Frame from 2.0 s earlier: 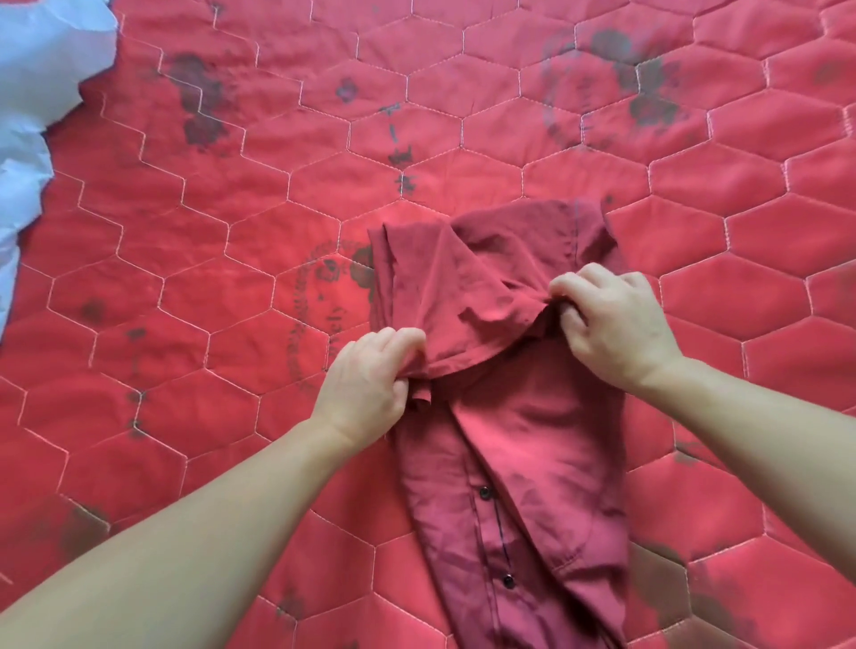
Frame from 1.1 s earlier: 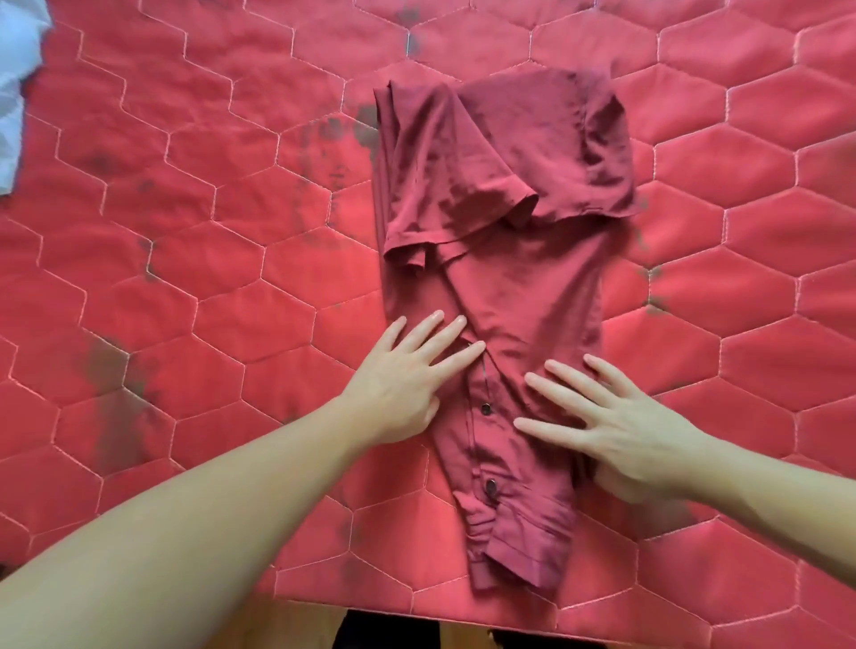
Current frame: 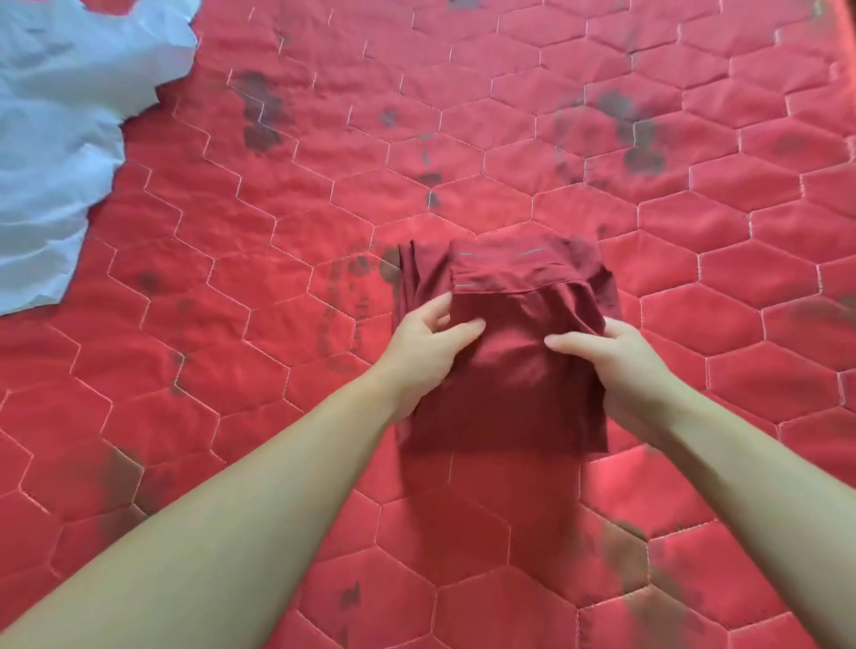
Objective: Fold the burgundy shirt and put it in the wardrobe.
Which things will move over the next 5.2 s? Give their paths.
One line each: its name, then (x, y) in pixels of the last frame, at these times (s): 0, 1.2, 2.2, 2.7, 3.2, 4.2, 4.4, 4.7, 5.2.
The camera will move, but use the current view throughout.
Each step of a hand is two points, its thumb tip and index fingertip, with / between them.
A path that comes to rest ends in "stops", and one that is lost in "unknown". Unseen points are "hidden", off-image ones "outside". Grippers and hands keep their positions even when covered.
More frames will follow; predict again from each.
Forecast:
burgundy shirt: (506, 341) (516, 332) (512, 332) (516, 398) (518, 376) (517, 377) (520, 382) (519, 378) (510, 369)
left hand: (483, 323)/(484, 303) (505, 365)/(511, 327) (451, 422)/(483, 371) (452, 408)/(453, 409) (433, 369)/(436, 365) (452, 368)/(429, 334) (519, 404)/(511, 355) (516, 392)/(495, 345) (432, 411)/(382, 390)
right hand: (540, 341)/(536, 333) (534, 359)/(525, 325) (551, 439)/(543, 371) (570, 418)/(569, 412) (574, 392)/(566, 388) (587, 343)/(594, 351) (521, 395)/(512, 347) (538, 390)/(538, 348) (497, 441)/(503, 386)

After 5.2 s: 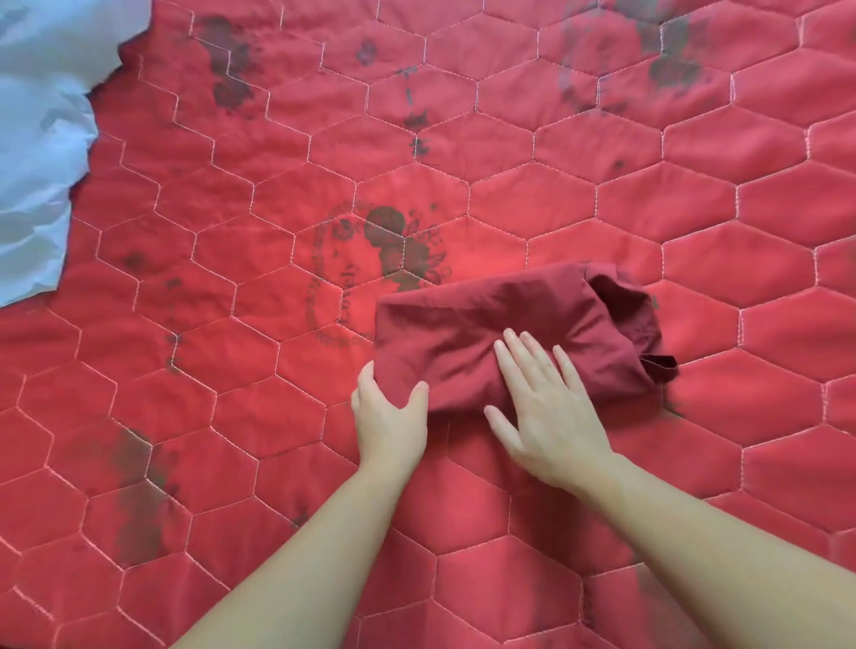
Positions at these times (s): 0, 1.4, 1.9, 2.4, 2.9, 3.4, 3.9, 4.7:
burgundy shirt: (508, 335) (520, 381) (516, 377) (554, 380) hidden hidden hidden hidden
left hand: (424, 383)/(374, 363) (416, 375)/(380, 342) (523, 365)/(487, 291) (522, 307)/(515, 306) unknown
right hand: (494, 412)/(503, 353) (564, 406)/(562, 445) (556, 340)/(532, 328) (590, 307)/(648, 229) unknown

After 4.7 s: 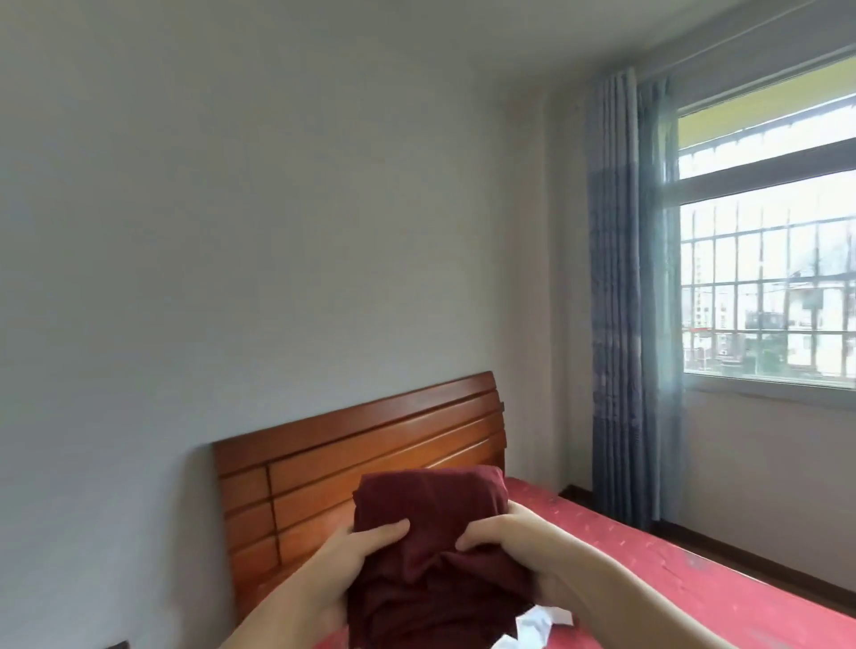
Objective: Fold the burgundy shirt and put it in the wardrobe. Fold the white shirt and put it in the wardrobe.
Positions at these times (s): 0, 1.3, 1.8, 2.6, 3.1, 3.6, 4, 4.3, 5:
burgundy shirt: (435, 555) outside outside outside outside hidden hidden outside outside
left hand: (419, 546)/(424, 535) outside outside outside outside unknown
right hand: (461, 561)/(450, 532) outside outside outside outside outside outside outside outside

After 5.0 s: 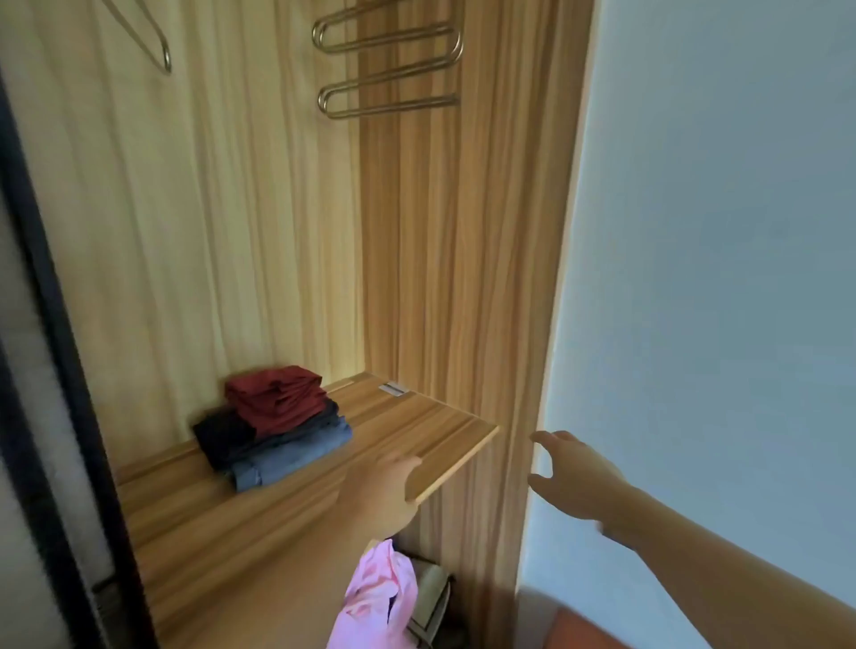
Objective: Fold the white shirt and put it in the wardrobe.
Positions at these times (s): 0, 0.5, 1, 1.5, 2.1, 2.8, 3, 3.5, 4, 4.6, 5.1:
left hand: (415, 497)/(423, 456) outside unknown
right hand: (529, 469)/(528, 427) outside unknown

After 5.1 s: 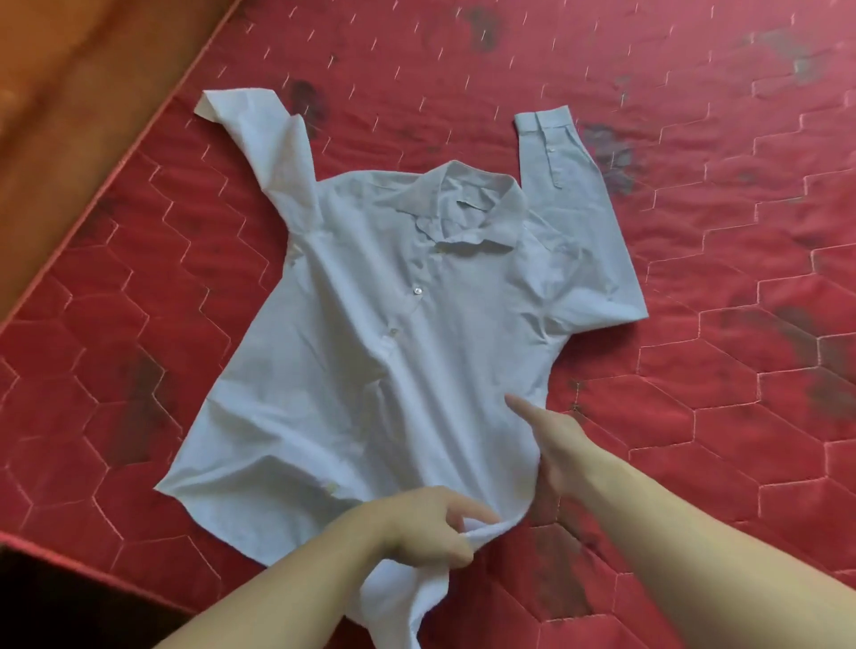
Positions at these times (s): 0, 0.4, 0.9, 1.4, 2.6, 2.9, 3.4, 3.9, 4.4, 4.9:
white shirt: (401, 368) (517, 406) (550, 376) (547, 355) (621, 401) (620, 388) (718, 386) (680, 391) (666, 395) (699, 394)
left hand: (467, 553)/(510, 519) (573, 443)/(574, 416) (629, 339)/(622, 296) (606, 324)/(578, 266) (700, 248)/(713, 256) (773, 263)/(766, 289) outside outside outside outside/(849, 396)
right hand: (502, 406)/(503, 422) (692, 427)/(683, 436) (718, 300)/(713, 263) (685, 328)/(717, 308) (792, 414)/(819, 404) (849, 348)/(833, 361) outside outside outside outside

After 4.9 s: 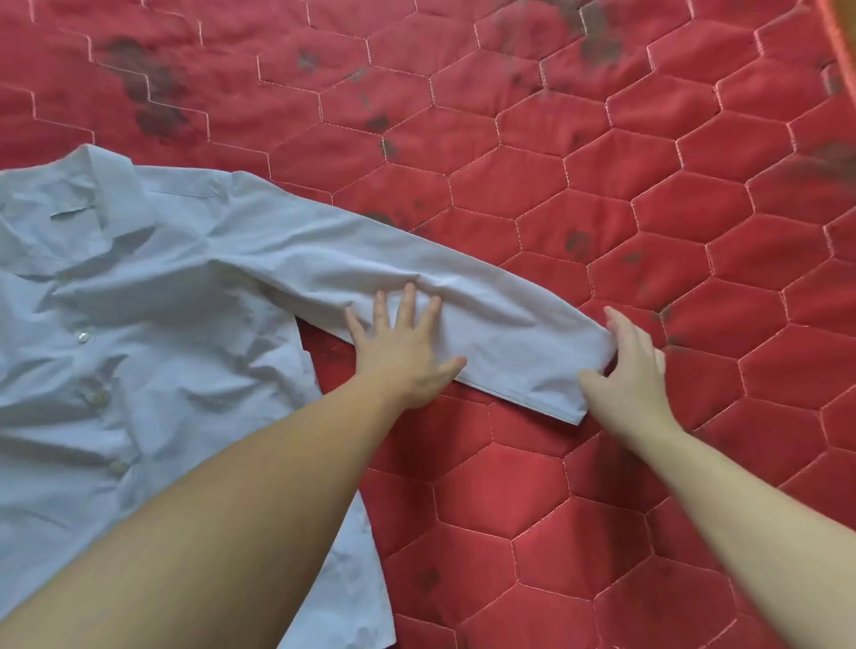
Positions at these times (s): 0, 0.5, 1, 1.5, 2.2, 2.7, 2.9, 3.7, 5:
white shirt: (134, 415) (137, 419) (102, 439) (102, 439) (53, 395) outside outside (56, 463) outside
left hand: (461, 354)/(436, 291) (456, 354)/(438, 289) (244, 363)/(232, 308) (192, 436)/(162, 379) outside outside outside outside/(32, 423) outside
right hand: (586, 372)/(596, 319) (564, 368)/(591, 373) (292, 390)/(285, 349) (222, 393)/(249, 317) outside/(9, 372) outside outside (114, 480)/(120, 503) outside

